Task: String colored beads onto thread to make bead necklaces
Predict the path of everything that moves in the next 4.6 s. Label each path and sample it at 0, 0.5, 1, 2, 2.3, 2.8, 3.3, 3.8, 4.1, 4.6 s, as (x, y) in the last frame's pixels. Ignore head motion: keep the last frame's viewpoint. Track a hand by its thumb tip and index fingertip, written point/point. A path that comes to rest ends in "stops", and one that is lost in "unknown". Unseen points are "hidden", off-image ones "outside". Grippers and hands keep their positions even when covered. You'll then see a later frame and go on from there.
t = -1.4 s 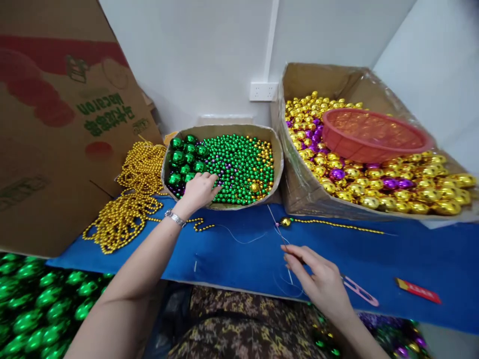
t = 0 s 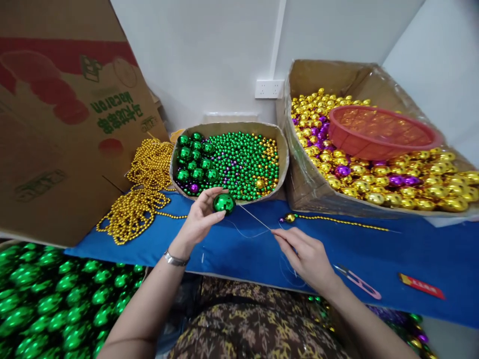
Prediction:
long beading needle: (254, 217) (258, 236) (262, 234) (253, 237) (255, 238) (259, 238) (254, 238) (257, 240) (253, 238) (261, 228)
large green bead: (224, 204) (231, 216) (235, 217) (229, 209) (235, 214) (245, 226) (240, 226) (245, 233) (253, 240) (267, 235)
thin white thread: (268, 232) (291, 226) (285, 225) (281, 227) (283, 228) (283, 229) (280, 229) (282, 230) (282, 229) (285, 228)
left hand: (227, 212)/(223, 189) (229, 222)/(230, 200) (233, 220)/(234, 205) (221, 201)/(227, 200) (234, 211)/(231, 203) (248, 231)/(240, 213) (243, 233)/(235, 215) (250, 246)/(240, 218) (246, 243)/(243, 215) (200, 185)/(200, 186)
right hand: (280, 239)/(271, 232) (285, 259)/(277, 251) (287, 258)/(277, 250) (277, 261)/(269, 255) (276, 262)/(269, 257) (275, 257)/(269, 254) (272, 255)/(265, 252) (274, 256)/(267, 252) (274, 254)/(267, 251) (282, 248)/(276, 248)

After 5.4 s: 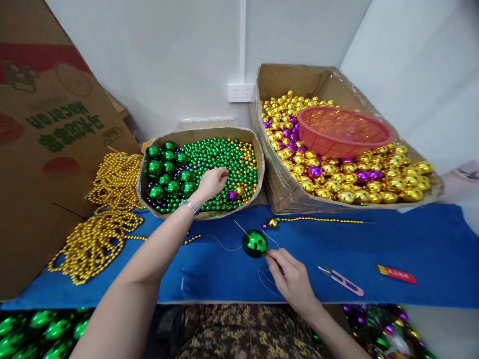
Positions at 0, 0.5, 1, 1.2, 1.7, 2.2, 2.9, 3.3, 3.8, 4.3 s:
long beading needle: (249, 236) (258, 229) (265, 221) (258, 221) (256, 227) (254, 242) (260, 219) outside (473, 232) (427, 212)
large green bead: (254, 243) (264, 234) (272, 226) (265, 227) (262, 233) (256, 243) (258, 233) (261, 225) (261, 222) (254, 232)
small gold bead: hidden hidden (243, 166) (240, 194) (238, 207) (245, 238) hidden hidden hidden (244, 238)
thin white thread: (269, 237) (271, 272) (278, 277) (277, 276) (274, 278) (270, 276) (223, 240) (334, 253) (372, 280) (315, 268)
left hand: (226, 176)/(229, 173) (238, 172)/(241, 175) (241, 170)/(244, 168) (239, 194)/(242, 190) (239, 209)/(239, 201) (243, 233)/(243, 233) (259, 246)/(265, 233) (256, 233)/(263, 215) (259, 225)/(260, 216) (237, 237)/(240, 225)
right hand: (270, 257)/(263, 256) (277, 250)/(270, 248) (282, 245)/(276, 243) (277, 244)/(272, 242) (275, 248)/(269, 245) (265, 249)/(262, 249) (271, 242)/(260, 244) outside/(455, 285) unknown

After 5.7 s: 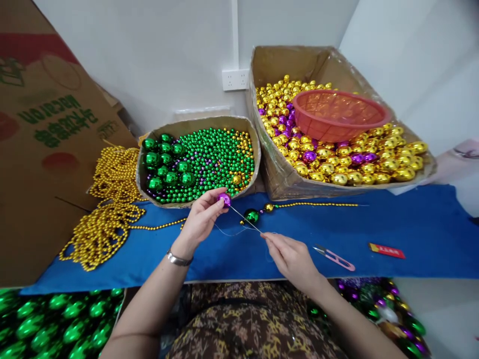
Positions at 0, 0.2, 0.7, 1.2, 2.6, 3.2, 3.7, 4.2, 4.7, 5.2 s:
long beading needle: (245, 219) (247, 221) (245, 224) (245, 226) (244, 216) (243, 214) (241, 219) (239, 224) (237, 227) (238, 236)
medium purple bead: (225, 200) (230, 208) (231, 215) (232, 219) (253, 225) (252, 224) (249, 228) (245, 228) (242, 231) (241, 238)
small green bead: hidden hidden hidden hidden hidden (220, 192) (220, 202) (228, 215) (230, 221) (234, 232)
thin white thread: (232, 234) (233, 234) (237, 234) (239, 234) (231, 232) (232, 234) (229, 236) (229, 236) (272, 234) (272, 236)
left hand: (225, 200)/(226, 190) (235, 214)/(233, 197) (237, 223)/(229, 200) (239, 228)/(229, 204) (221, 185)/(221, 182) (217, 191)/(220, 187) (219, 198)/(220, 199) (228, 213)/(226, 208) (229, 218)/(229, 216) (232, 230)/(233, 227)
right hand: (269, 241)/(259, 237) (266, 240)/(257, 234) (265, 241)/(255, 237) (265, 241)/(255, 237) (264, 234)/(255, 229) (263, 236)/(256, 231) (261, 239)/(254, 235) (258, 238)/(251, 236) (254, 242)/(248, 239) (252, 248)/(246, 246)

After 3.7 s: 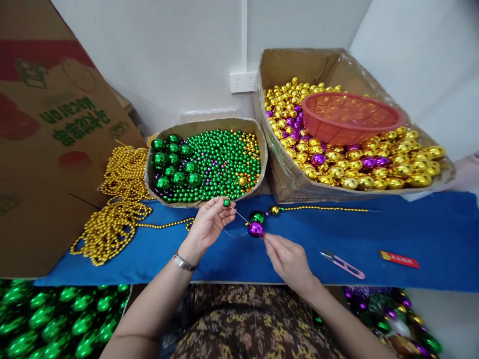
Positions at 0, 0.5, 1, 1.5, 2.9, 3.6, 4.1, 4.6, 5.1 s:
long beading needle: (247, 220) (245, 226) (243, 228) (243, 237) (244, 220) (246, 223) (246, 226) stops
medium purple bead: (255, 229) (251, 230) (248, 232) (247, 240) (255, 233) (253, 231) (252, 234) stops
small green bead: (227, 202) (234, 215) (236, 222) (239, 233) (247, 223) (245, 222) (246, 226) stops
medium gold bead: (242, 181) (242, 181) (242, 181) (242, 181) (225, 196) (235, 211) (234, 216) stops
thin white thread: (235, 236) (235, 236) (278, 237) stops
left hand: (226, 199)/(227, 200) (234, 213)/(232, 209) (235, 219)/(235, 217) (238, 231)/(239, 228) (224, 193)/(223, 190) (237, 215)/(233, 204) (236, 221)/(233, 207) (237, 221)/(235, 208) (237, 225)/(234, 209)
right hand: (267, 241)/(260, 237) (264, 240)/(257, 237) (260, 244)/(254, 241) (258, 249)/(251, 248) (265, 245)/(257, 242) stops

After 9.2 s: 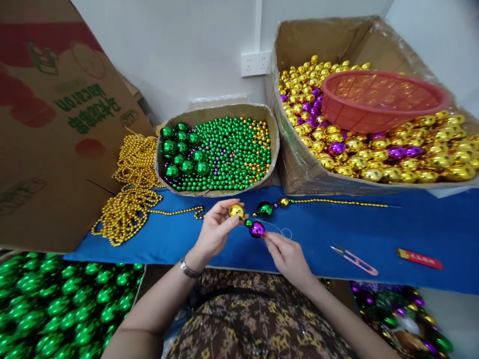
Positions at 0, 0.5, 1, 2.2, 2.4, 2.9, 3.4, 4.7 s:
medium gold bead: (236, 212) (234, 210) (234, 210) (236, 213) (237, 213) (235, 213) (233, 211) (224, 207)
left hand: (240, 216)/(237, 202) (238, 212)/(236, 200) (237, 213)/(233, 199) (238, 218)/(236, 203) (239, 221)/(236, 203) (238, 218)/(235, 202) (235, 216)/(234, 202) (226, 217)/(229, 199)
right hand: (267, 239)/(258, 236) (268, 239)/(260, 235) (269, 239)/(260, 233) (270, 240)/(262, 236) (270, 240)/(262, 235) (269, 240)/(262, 238) (268, 241)/(261, 240) (278, 240)/(267, 234)

